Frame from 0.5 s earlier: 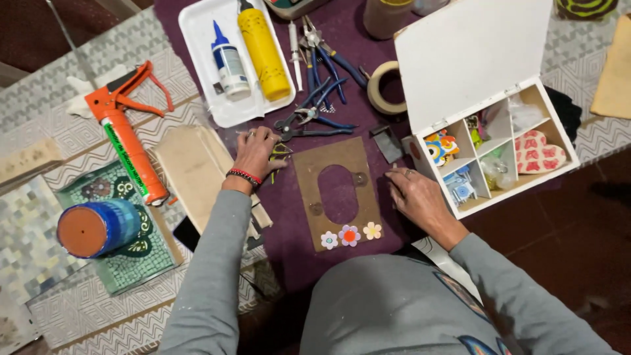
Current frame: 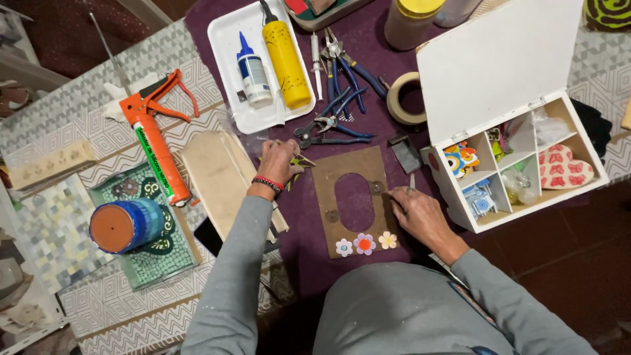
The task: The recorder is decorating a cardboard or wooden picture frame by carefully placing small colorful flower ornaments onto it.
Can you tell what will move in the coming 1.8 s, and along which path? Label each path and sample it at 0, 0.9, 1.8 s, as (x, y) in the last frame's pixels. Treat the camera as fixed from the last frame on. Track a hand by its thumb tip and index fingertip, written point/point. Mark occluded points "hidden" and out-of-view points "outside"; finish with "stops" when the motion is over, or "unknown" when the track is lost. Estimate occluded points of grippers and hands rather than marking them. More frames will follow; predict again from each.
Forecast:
green and black patterned cutout: (299, 163) (314, 173) (310, 174)
left hand: (303, 172)/(295, 153) (315, 178)/(305, 166) (323, 187)/(301, 172)
right hand: (395, 205)/(390, 196) (347, 186)/(336, 174) (345, 191)/(334, 171)

